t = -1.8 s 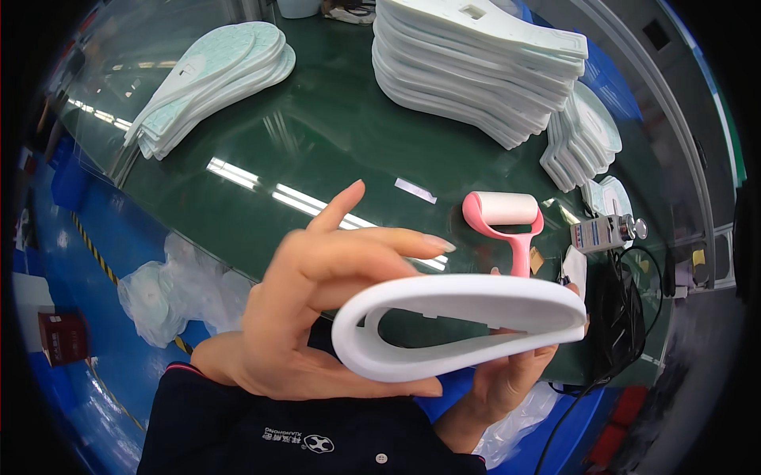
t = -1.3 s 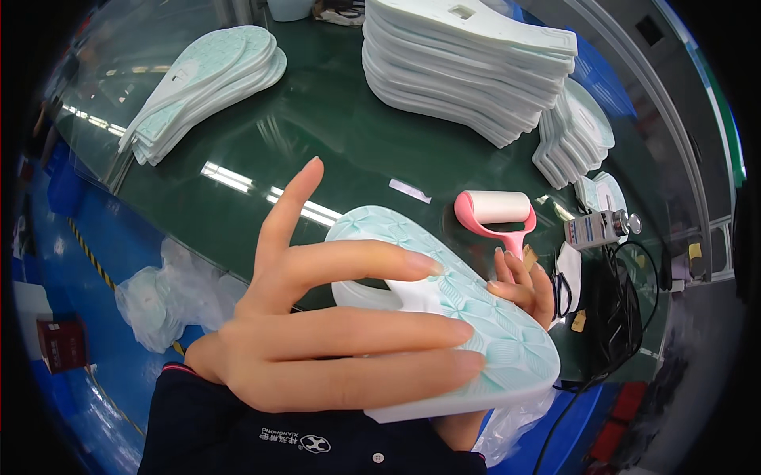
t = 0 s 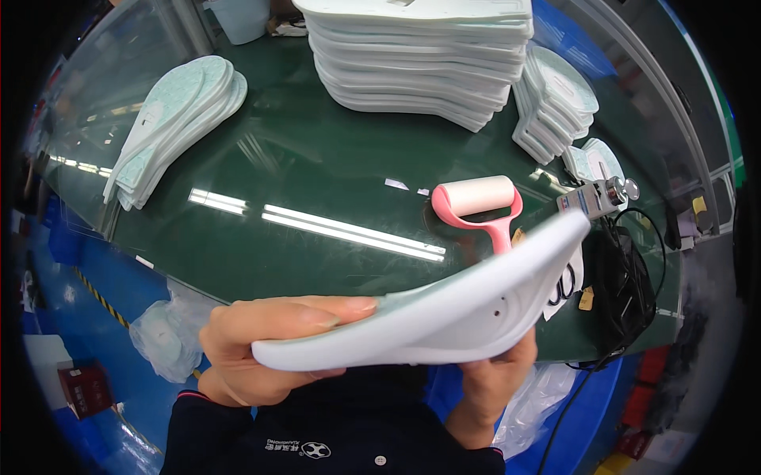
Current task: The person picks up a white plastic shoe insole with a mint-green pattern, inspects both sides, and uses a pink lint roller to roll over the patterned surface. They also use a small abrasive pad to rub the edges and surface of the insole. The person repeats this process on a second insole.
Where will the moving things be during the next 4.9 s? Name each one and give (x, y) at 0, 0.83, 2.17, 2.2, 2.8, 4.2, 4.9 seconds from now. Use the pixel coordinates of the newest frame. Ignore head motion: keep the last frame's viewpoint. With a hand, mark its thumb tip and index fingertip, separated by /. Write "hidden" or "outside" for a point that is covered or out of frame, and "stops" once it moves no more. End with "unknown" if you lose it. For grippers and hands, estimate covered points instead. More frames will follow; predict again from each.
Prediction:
white insole with mint-green pattern: (440, 318) (438, 266) (374, 281) (371, 280) (402, 335) (407, 312) (405, 331)
left hand: (341, 360)/(313, 308) (348, 356)/(306, 289) (338, 317)/(334, 291) (335, 316)/(329, 291) (322, 340)/(269, 282) (359, 342)/(357, 322) (366, 371)/(352, 348)
right hand: (446, 348)/(486, 287) (475, 371)/(532, 280) (437, 387)/(467, 273) (434, 397)/(464, 282) (431, 426)/(491, 315) (519, 250)/(533, 243) (541, 250)/(540, 239)

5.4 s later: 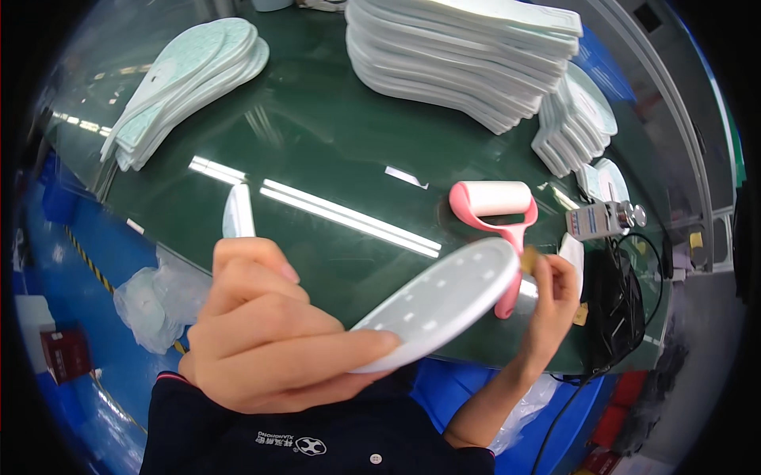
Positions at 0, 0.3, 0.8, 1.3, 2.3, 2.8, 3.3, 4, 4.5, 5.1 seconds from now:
white insole with mint-green pattern: (422, 311) (432, 347) (428, 350) (422, 335) (444, 371) (445, 359) (417, 317) (398, 329) (389, 324) (405, 332)
pink lint roller: (497, 214) (497, 214) (497, 214) (497, 214) (497, 214) (497, 214) (497, 214) (506, 341) (552, 288) (493, 200)
small tan abrasive pad: (529, 259) (557, 366) (460, 420) (467, 417) hidden hidden hidden hidden (517, 258) hidden
left hand: (364, 361)/(369, 339) (381, 391)/(396, 369) (412, 381)/(418, 374) (417, 375)/(414, 372) (378, 415)/(385, 388) (371, 395)/(382, 373) (363, 355)/(384, 325) (344, 359)/(376, 328) (318, 361)/(355, 346) (318, 365)/(351, 338)
right hand: (543, 261)/(545, 258) (568, 375)/(581, 342) (446, 422)/(502, 406) (429, 389)/(480, 391) (575, 279)/(575, 274) (528, 342)/(545, 275) (505, 251)/(521, 233) (561, 401)/(557, 332) (600, 324)/(560, 299) (516, 238)/(513, 223)

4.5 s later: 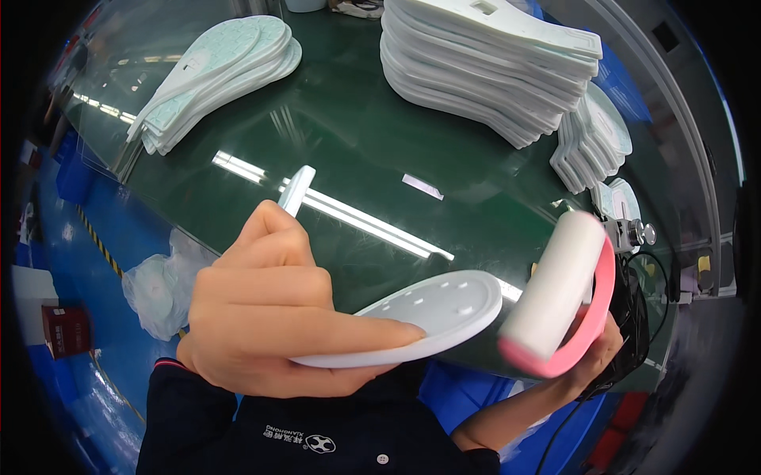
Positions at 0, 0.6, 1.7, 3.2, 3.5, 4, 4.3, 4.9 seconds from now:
white insole with mint-green pattern: (422, 313) (435, 324) (448, 341) (448, 354) (448, 349) (426, 330) (462, 365) (462, 372)
pink lint roller: (565, 299) (515, 214) stops
small tan abrasive pad: (534, 270) hidden (487, 402) (561, 291) (550, 276) stops
left hand: (348, 347)/(393, 330) (347, 351)/(388, 324) (384, 357)/(441, 359) (361, 381)/(397, 362) (361, 380)/(391, 358) (406, 349)/(413, 300) (401, 384)/(430, 347) (411, 394)/(430, 358)
right hand: (607, 336)/(571, 312) (533, 252)/(531, 238) (466, 393)/(521, 375) (574, 285)/(580, 281) (565, 296)/(574, 278) (502, 333)/(496, 296) (522, 361)/(497, 339) (526, 368)/(494, 347)

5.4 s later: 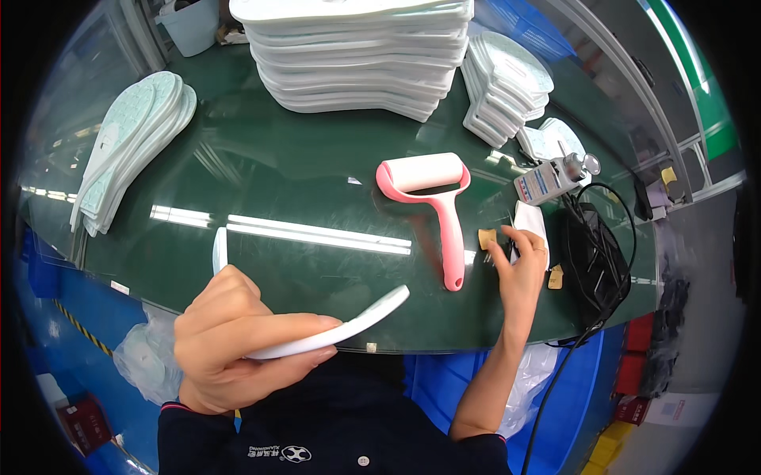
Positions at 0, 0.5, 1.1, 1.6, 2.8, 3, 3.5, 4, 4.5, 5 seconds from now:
white insole with mint-green pattern: (339, 332) (366, 338) (360, 346) (363, 344) (354, 367) (352, 364) (340, 358) (308, 188) (355, 253) (360, 298)
small tan abrasive pad: (487, 239) (481, 359) (382, 408) (371, 404) (493, 246) stops
left hand: (321, 354)/(315, 322) (329, 376)/(340, 348) (332, 385)/(347, 364) (333, 377)/(351, 357) (298, 406)/(292, 378) (303, 399)/(289, 380) (279, 372)/(275, 351) (137, 253)/(127, 164) (244, 262)/(243, 192) (282, 299)/(278, 241)
right hand: (497, 244)/(510, 229) (502, 334)/(522, 325) (378, 385)/(432, 387) (368, 388)/(413, 397) (530, 236)/(550, 223) (508, 280)/(509, 233) (469, 304)/(459, 261) (409, 276)/(355, 250) (526, 282)/(441, 221) (433, 350)/(455, 237)

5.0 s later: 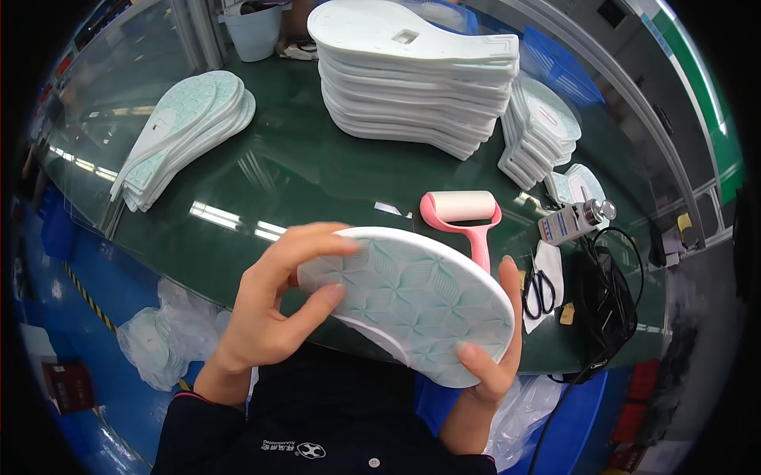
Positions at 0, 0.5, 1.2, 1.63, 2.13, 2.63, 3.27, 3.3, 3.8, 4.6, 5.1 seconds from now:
white insole with mint-green pattern: (410, 303) (401, 254) (402, 328) (403, 340) (406, 340) (398, 302) (387, 312) (382, 309) (367, 298) (367, 319) (380, 316)
pink lint roller: (464, 218) (464, 218) (464, 218) (464, 218) (464, 218) (464, 218) (496, 330) (458, 322) (461, 325) (464, 227) (464, 227)
left hand: (343, 296)/(353, 244) (409, 374)/(384, 237) (370, 358)/(369, 346) (376, 368)/(370, 352) (365, 360)/(362, 351) (381, 336)/(373, 307) (359, 350)/(371, 319) (357, 348)/(371, 315) (349, 345)/(365, 313) (332, 363)/(331, 335) (343, 361)/(352, 324)
right hand: (463, 355)/(489, 262) (355, 373)/(392, 297) (424, 345)/(495, 292) (427, 363)/(499, 306) (413, 374)/(491, 309) (477, 283)/(521, 242) (606, 346)/(559, 311) (580, 372)/(535, 325) (526, 386)/(533, 328) (518, 264)/(526, 250) (523, 283)/(533, 280)

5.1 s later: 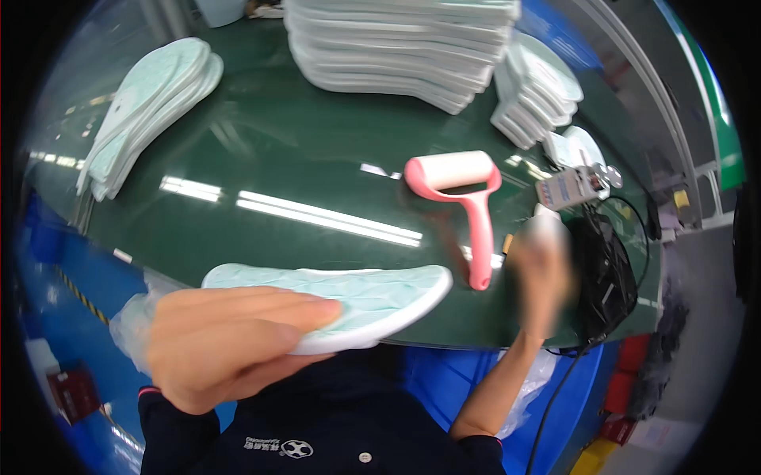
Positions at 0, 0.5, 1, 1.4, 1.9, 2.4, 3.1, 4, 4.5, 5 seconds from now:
white insole with mint-green pattern: (351, 303) (349, 307) (341, 319) (342, 318) (346, 313) (350, 317) (355, 303) (332, 312) (460, 317) (419, 274)
pink lint roller: (458, 186) (458, 186) (458, 186) (458, 186) (458, 186) (458, 186) (519, 183) (468, 187) (450, 189) (450, 189)
small tan abrasive pad: (509, 243) (445, 423) (427, 454) (424, 446) (412, 439) (474, 294) (491, 229) (491, 229) hidden hidden
left hand: (314, 354)/(310, 320) (341, 376)/(340, 358) (355, 390)/(351, 373) (361, 383)/(357, 366) (351, 387)/(351, 375) (349, 382)/(345, 368) (335, 370)/(330, 349) (324, 380)/(294, 368) (370, 380)/(396, 310) (351, 391)/(279, 241)
right hand: (520, 250)/(531, 247) (493, 393)/(520, 380) (394, 417)/(451, 426) (388, 398)/(446, 409) (414, 409)/(502, 378) (540, 328)/(570, 324) (560, 231)/(544, 227) (511, 214)/(502, 219) (418, 326)/(481, 238) (499, 329)/(524, 276)

